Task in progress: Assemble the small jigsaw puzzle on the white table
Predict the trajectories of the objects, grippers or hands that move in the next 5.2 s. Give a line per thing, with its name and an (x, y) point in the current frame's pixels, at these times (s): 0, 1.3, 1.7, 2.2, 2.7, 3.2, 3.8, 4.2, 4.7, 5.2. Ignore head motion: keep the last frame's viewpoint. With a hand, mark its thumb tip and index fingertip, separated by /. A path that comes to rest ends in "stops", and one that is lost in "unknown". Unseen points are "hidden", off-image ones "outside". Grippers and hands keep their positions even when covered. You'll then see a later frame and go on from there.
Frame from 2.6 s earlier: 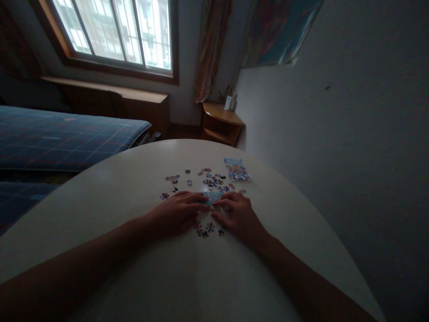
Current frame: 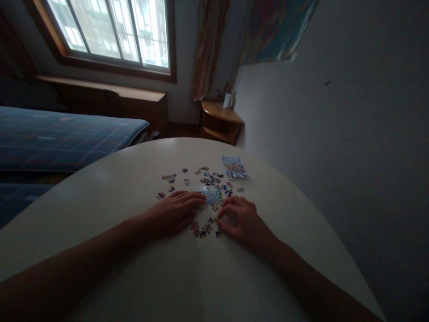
small multicolored jigsaw piece: (216, 220) (224, 209) (223, 209) (222, 207) (227, 208) (226, 211) (223, 209) (225, 210) (221, 206) (221, 206)
right hand: (219, 222)/(218, 219) (228, 213)/(226, 208) (227, 213)/(225, 210) (224, 211)/(220, 205) (232, 209)/(226, 200) (230, 216)/(227, 211) (224, 213)/(222, 207) (224, 214)/(225, 208) (220, 210)/(221, 206) (226, 212)/(220, 206)

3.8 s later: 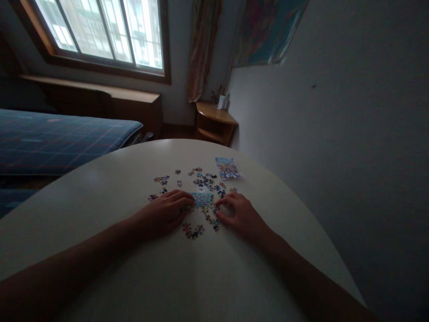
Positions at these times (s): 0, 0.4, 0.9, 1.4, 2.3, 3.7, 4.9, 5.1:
right hand: (217, 214)/(215, 208) (217, 214)/(218, 209) (214, 211)/(215, 207) (219, 213)/(214, 207) (221, 213)/(213, 211) (223, 201)/(218, 195) (223, 199)/(219, 190) (224, 200)/(214, 189)

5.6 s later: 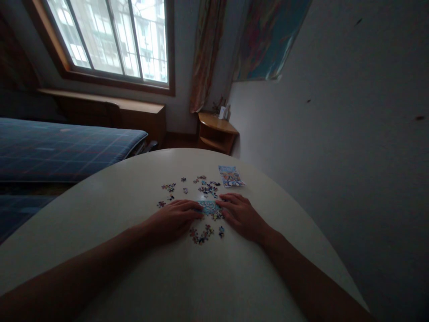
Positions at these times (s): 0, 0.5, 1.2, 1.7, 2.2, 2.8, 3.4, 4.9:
yellowish patterned jigsaw piece: (164, 186) (164, 186) (164, 186) (164, 186) (164, 186) (165, 186) (192, 204) (202, 216)
left hand: (189, 219)/(203, 218) (190, 219)/(204, 219) (191, 218)/(203, 218) (191, 217)/(203, 217) (163, 187)/(162, 181) (164, 186)/(163, 186) (190, 203)/(191, 204) (197, 217)/(201, 214)
right hand: (223, 211)/(215, 202) (223, 213)/(216, 204) (223, 214)/(220, 195) (220, 210)/(217, 200) (225, 201)/(223, 196) (225, 202)/(221, 197) (216, 205)/(213, 203) (210, 216)/(205, 214)

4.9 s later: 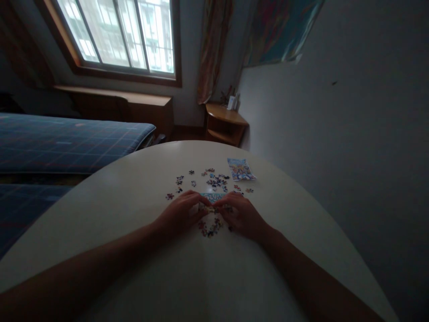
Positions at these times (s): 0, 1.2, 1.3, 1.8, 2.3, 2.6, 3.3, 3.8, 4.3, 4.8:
left hand: (205, 210)/(209, 207) (201, 215)/(210, 215) (201, 216)/(210, 215) (202, 233)/(213, 235) (205, 230)/(212, 229) (204, 231)/(213, 234) (198, 217)/(200, 221) (202, 225)/(205, 229) (201, 216)/(209, 217) (200, 217)/(209, 218)
right hand: (219, 209)/(213, 206) (217, 220)/(218, 214) (216, 221)/(217, 215) (233, 196)/(229, 194) (237, 191)/(234, 189) (236, 193)/(232, 190) (215, 234)/(220, 231) (240, 236)/(232, 224) (256, 196)/(253, 194) (254, 192)/(250, 189)

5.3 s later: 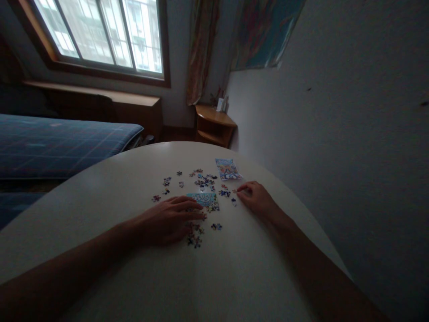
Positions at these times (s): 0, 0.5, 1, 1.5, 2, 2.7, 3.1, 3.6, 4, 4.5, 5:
tan and orange jigsaw piece: (235, 191) (234, 193) (208, 212) (207, 213) (208, 215) (208, 213) (207, 213) (206, 211) (206, 211) (204, 212) (203, 215)
left hand: (190, 228)/(206, 219) (188, 228)/(206, 222) (187, 228)/(206, 224) (187, 229)/(206, 224) (186, 229)/(206, 222) (188, 229)/(208, 221) (189, 229)/(208, 221) (188, 228)/(207, 218) (189, 229)/(206, 218) (189, 226)/(205, 214) (186, 212)/(196, 211)
right hand: (238, 193)/(237, 192) (236, 196)/(235, 193) (214, 216)/(210, 215) (212, 217)/(208, 217) (217, 211)/(214, 207) (213, 217)/(214, 215) (214, 217)/(213, 214) (213, 215)/(212, 211) (215, 215)/(212, 214) (213, 218)/(206, 214) (214, 222)/(205, 216)

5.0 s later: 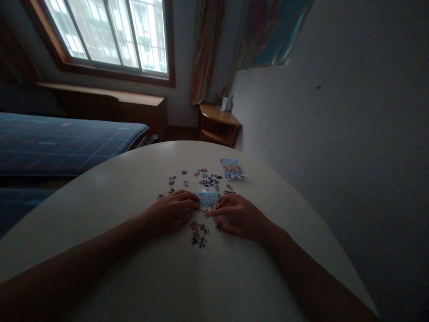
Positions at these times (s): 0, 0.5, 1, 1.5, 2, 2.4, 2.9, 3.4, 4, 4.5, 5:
pinkish jigsaw piece: (229, 187) (229, 187) (229, 186) (241, 188) (240, 187) (238, 189) (225, 190) (213, 202) (208, 206) hidden hidden
left hand: (191, 211)/(201, 210) (193, 212)/(201, 213) (193, 211)/(201, 214) (193, 212)/(201, 213) (193, 212)/(201, 213) (192, 212)/(201, 213) (193, 211)/(202, 213) (194, 212)/(205, 210) (193, 211)/(207, 206) (195, 211)/(203, 212) (194, 218)/(210, 212)
right hand: (218, 222)/(210, 215) (220, 218)/(213, 216) (234, 190)/(227, 188) (242, 188)/(245, 188) (242, 189)/(243, 189) (239, 190)/(241, 189) (228, 193)/(221, 186) (215, 202)/(211, 197) (210, 208)/(210, 205) (208, 213)/(207, 207) (216, 209)/(212, 206)

